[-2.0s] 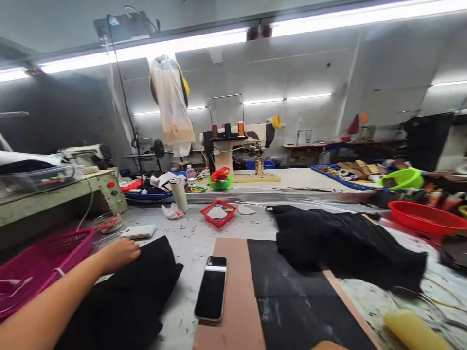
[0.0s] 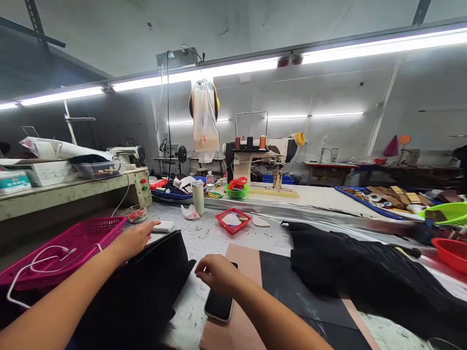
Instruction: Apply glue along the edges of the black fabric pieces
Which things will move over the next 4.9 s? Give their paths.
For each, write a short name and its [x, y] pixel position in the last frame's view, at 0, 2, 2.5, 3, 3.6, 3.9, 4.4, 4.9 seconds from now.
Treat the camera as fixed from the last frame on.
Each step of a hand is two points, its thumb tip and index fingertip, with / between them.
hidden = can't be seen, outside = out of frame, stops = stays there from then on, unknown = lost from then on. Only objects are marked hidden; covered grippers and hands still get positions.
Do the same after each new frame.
yellow glue bottle: outside outside outside outside [341, 282] [280, 251] [270, 242] [282, 253]
black fabric piece: [139, 292] [170, 274] [260, 313] [272, 325] [266, 307] [271, 308] [269, 306] [273, 320]
right hand: [198, 274]/[193, 274] [191, 309]/[180, 292] outside/[296, 345] unknown

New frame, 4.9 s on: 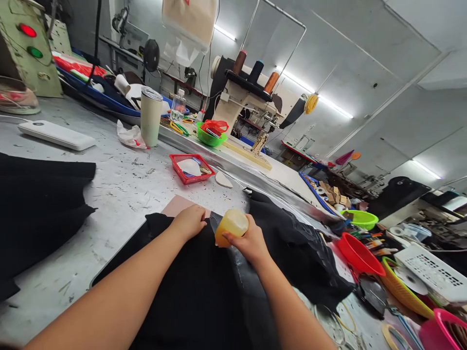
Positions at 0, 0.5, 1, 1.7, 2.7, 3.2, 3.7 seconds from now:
yellow glue bottle: [231, 227] [248, 265] [264, 311] outside [338, 330] outside outside
black fabric piece: [191, 294] [187, 316] [185, 314] [179, 319] [182, 309] [226, 272] [283, 224]
right hand: [224, 232]/[236, 218] [239, 274]/[252, 251] [254, 324]/[264, 288] outside/[285, 333] [342, 311]/[325, 298] outside [288, 263]/[276, 252]

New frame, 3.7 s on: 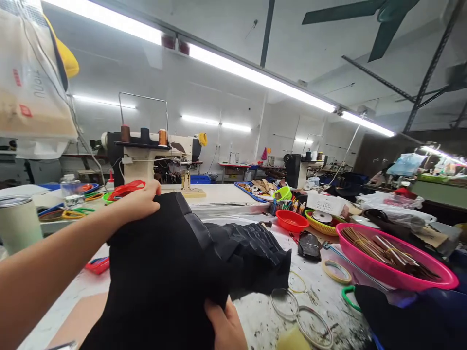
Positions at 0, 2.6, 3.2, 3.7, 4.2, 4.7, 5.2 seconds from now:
yellow glue bottle: [293, 340] [293, 340] [293, 340] [254, 329] [158, 304] [146, 292] [152, 301]
black fabric piece: [161, 277] [215, 268] stops
left hand: [154, 202]/[160, 196] [90, 312]/[94, 307] [142, 314]/[142, 305] [138, 318]/[139, 315] [136, 327]/[138, 318] [136, 329]/[134, 319] [139, 326]/[136, 318]

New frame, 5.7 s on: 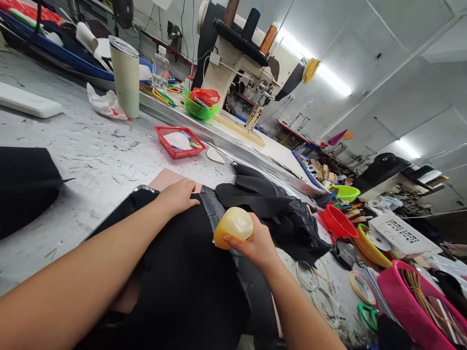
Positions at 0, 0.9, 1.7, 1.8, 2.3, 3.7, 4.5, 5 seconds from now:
yellow glue bottle: [233, 227] [248, 261] [266, 291] [255, 270] [249, 196] [293, 282] stops
black fabric piece: [186, 277] [174, 280] [172, 282] [172, 279] [176, 272] [193, 158] [233, 194] [244, 202]
left hand: [197, 201]/[194, 194] [197, 188]/[193, 187] [199, 189]/[195, 188] [199, 189]/[195, 188] [198, 195]/[191, 193] [247, 84]/[248, 93] [225, 146]/[231, 145] outside
right hand: [226, 237]/[236, 220] [244, 279]/[253, 253] [259, 302]/[271, 275] [250, 282]/[261, 258] [242, 196]/[254, 187] unknown

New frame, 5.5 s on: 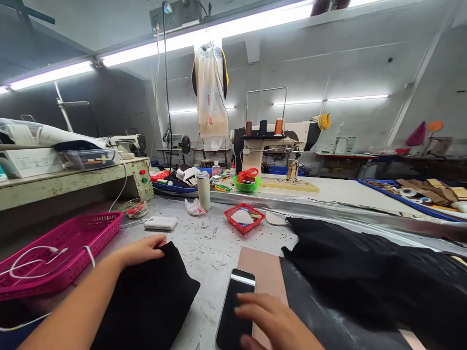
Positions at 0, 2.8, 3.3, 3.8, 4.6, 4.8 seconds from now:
yellow glue bottle: outside outside outside outside [357, 283] [328, 272]
black fabric piece: [146, 301] hidden [302, 332] outside outside outside

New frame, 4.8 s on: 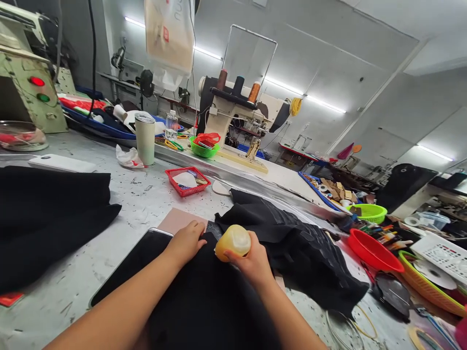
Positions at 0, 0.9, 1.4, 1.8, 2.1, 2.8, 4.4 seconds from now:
yellow glue bottle: [233, 243] [227, 239] [255, 283] [285, 334] outside [250, 253] hidden
black fabric piece: [201, 306] [201, 314] [205, 332] [195, 323] [191, 331] [205, 329] [234, 200]
left hand: [203, 240]/[203, 237] [202, 240]/[200, 236] [205, 237]/[200, 233] [206, 236]/[200, 231] [206, 237]/[200, 232] [206, 234]/[199, 232] [245, 134]/[250, 137]
right hand: [225, 251]/[238, 238] [224, 244]/[235, 234] [249, 290]/[260, 271] [276, 344]/[283, 312] outside [239, 259]/[254, 240] [267, 225]/[263, 215]

